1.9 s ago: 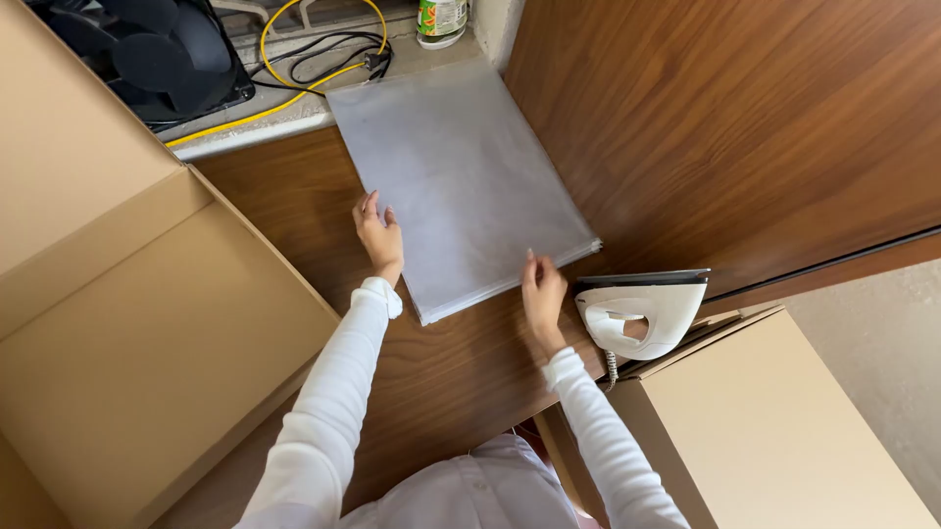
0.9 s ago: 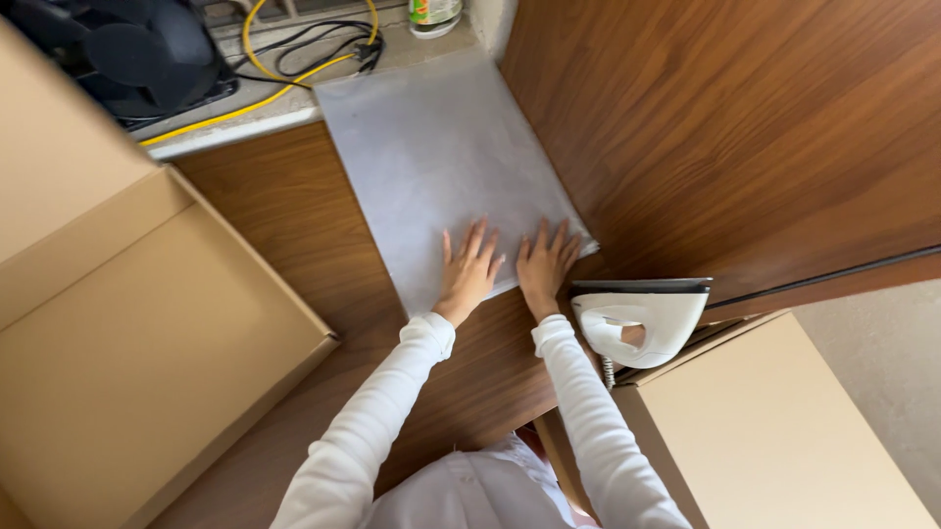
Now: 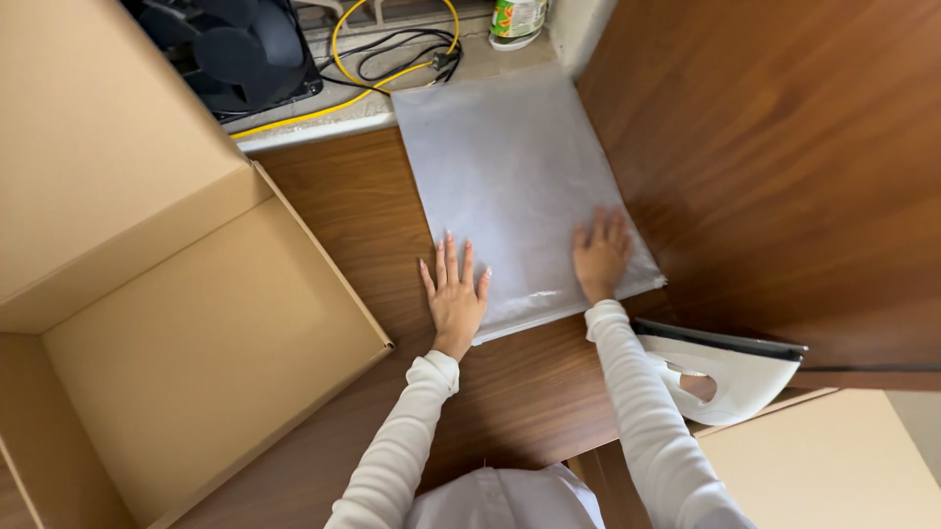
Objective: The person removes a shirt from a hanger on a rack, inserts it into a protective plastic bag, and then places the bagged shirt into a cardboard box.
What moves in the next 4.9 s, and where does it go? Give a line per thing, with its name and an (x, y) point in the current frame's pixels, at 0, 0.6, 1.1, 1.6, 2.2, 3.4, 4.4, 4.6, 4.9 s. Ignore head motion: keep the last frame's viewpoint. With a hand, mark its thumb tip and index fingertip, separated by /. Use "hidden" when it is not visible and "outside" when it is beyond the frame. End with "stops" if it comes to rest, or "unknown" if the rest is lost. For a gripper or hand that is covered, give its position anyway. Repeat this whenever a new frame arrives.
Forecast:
left hand: (489, 272)/(469, 244) (492, 205)/(479, 184) (472, 190)/(456, 167) (534, 167)/(525, 144) (464, 122)/(449, 102) (473, 160)/(453, 139) (470, 241)/(446, 220) (524, 276)/(505, 245) (499, 287)/(485, 259)
right hand: (579, 230)/(599, 211) (582, 226)/(603, 209) (502, 171)/(500, 151) (566, 150)/(570, 128) (454, 108)/(449, 92) (488, 140)/(500, 118) (578, 223)/(604, 206) (565, 244)/(597, 229) (576, 248)/(596, 232)

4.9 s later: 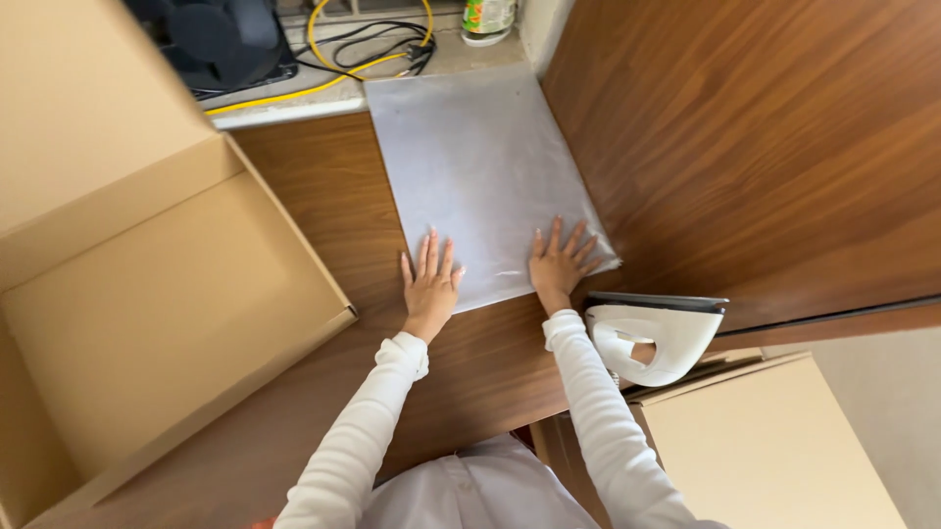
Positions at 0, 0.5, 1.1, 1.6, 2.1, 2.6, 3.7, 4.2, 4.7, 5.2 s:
empty brown cardboard mailer box: (159, 294) (159, 294) (190, 267) (195, 269) (194, 260) (207, 296) (195, 316) (192, 313) (178, 296) (207, 304)
left hand: (464, 269)/(451, 243) (218, 304)/(201, 273) outside outside outside outside outside outside outside outside
right hand: (539, 234)/(559, 220) (390, 217)/(395, 191) (271, 226)/(277, 199) (266, 229)/(274, 209) (276, 227)/(288, 211) (214, 225)/(227, 166) (359, 397)/(313, 381) (380, 390)/(334, 371) (292, 411)/(286, 344) (294, 365)/(344, 330)

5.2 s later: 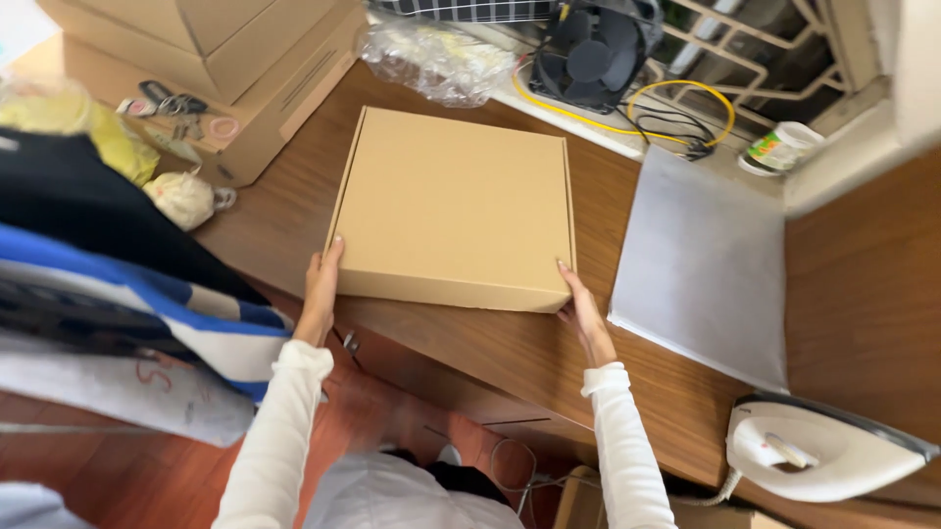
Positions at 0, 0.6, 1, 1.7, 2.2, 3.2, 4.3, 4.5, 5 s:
empty brown cardboard mailer box: (457, 206) (644, 362) outside outside outside outside outside outside outside
left hand: (341, 236)/(337, 250) (450, 303)/(466, 293) (549, 507)/(572, 483) outside outside outside outside outside outside
right hand: (559, 256)/(567, 269) outside outside outside unknown

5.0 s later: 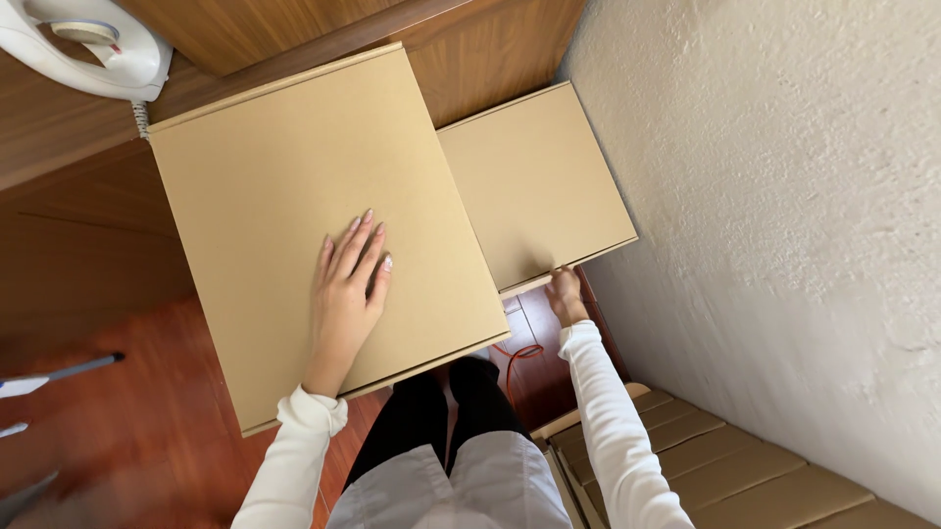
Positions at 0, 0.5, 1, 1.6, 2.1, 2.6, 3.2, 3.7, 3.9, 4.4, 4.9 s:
empty brown cardboard mailer box: (529, 188) (543, 224) (543, 224) (543, 224) hidden hidden hidden hidden hidden hidden hidden
brown cardboard mailer box with shirt: (324, 235) (324, 235) (346, 253) (144, 387) outside outside outside outside outside outside outside
left hand: (387, 261)/(386, 230) (307, 312)/(285, 281) (202, 383)/(213, 361) outside outside outside outside outside outside outside outside
right hand: (551, 269)/(562, 264) (615, 252)/(614, 226) (440, 269)/(471, 229) (159, 456)/(203, 365) outside outside outside outside outside outside outside

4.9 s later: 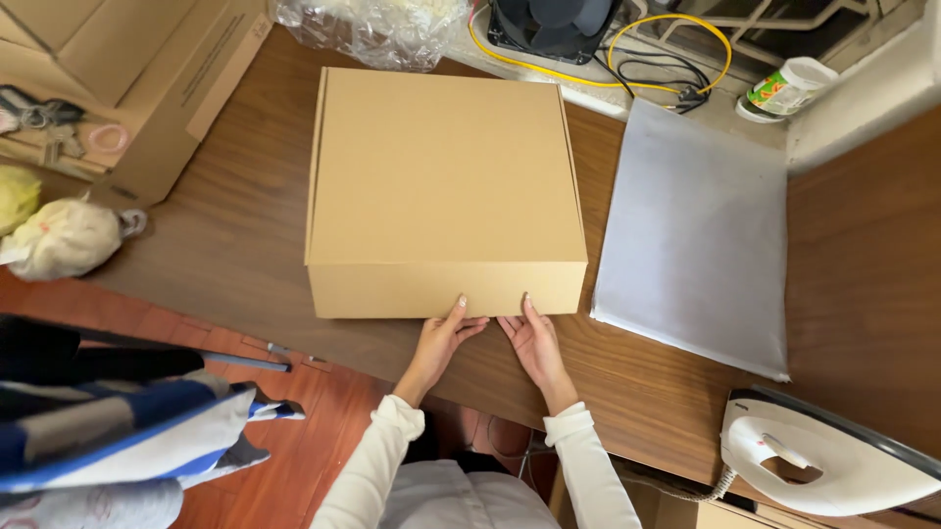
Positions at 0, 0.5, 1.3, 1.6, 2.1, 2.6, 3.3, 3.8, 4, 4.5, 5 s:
brown cardboard mailer box with shirt: (444, 179) (448, 202) (448, 177) (452, 167) (444, 164) stops
left hand: (465, 303)/(477, 302) (378, 332)/(392, 319) outside/(270, 38) outside outside (321, 173)/(341, 182) (373, 234)/(359, 245) (377, 243)/(358, 251) (381, 250)/(357, 231) (374, 271)/(353, 263) (367, 231)/(351, 239)
right hand: (527, 296)/(513, 291) (558, 327)/(551, 337) (636, 70)/(612, 124) (630, 9)/(635, 5) (694, 17)/(680, 9) (619, 188)/(607, 183) (521, 257)/(532, 268) (516, 273)/(527, 256) (517, 277)/(535, 247) (504, 286)/(520, 273) (535, 242)/(536, 231)

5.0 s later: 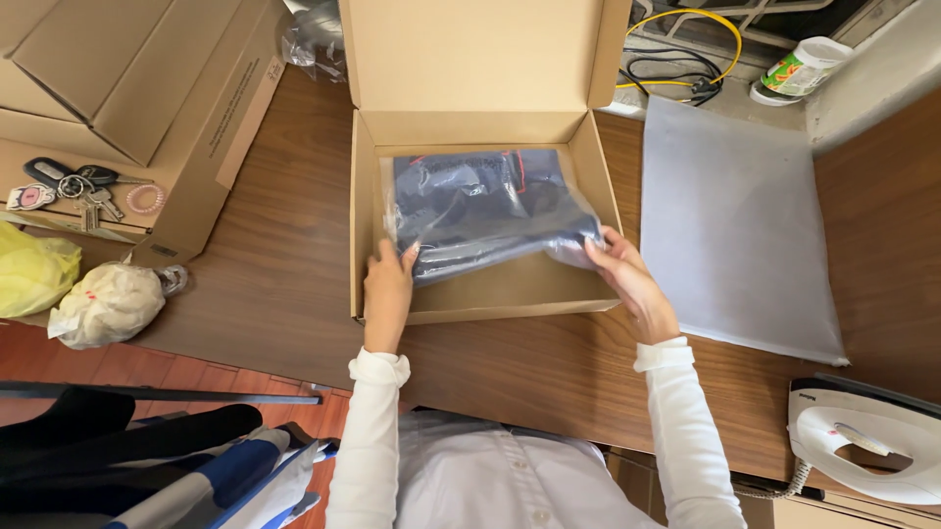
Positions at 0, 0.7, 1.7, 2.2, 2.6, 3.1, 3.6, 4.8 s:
left hand: (414, 247)/(396, 257) (397, 228)/(377, 189) (390, 207)/(398, 207) (398, 236)/(376, 221) (626, 263)/(631, 247) (667, 267)/(671, 257) (664, 271)/(667, 260) (675, 290)/(684, 283)
right hand: (586, 242)/(583, 230) (628, 209)/(620, 208) (647, 218)/(640, 218) (672, 230)/(653, 231) (665, 249)/(644, 244) (663, 252)/(648, 244) (671, 255)/(653, 246) (676, 272)/(656, 263)

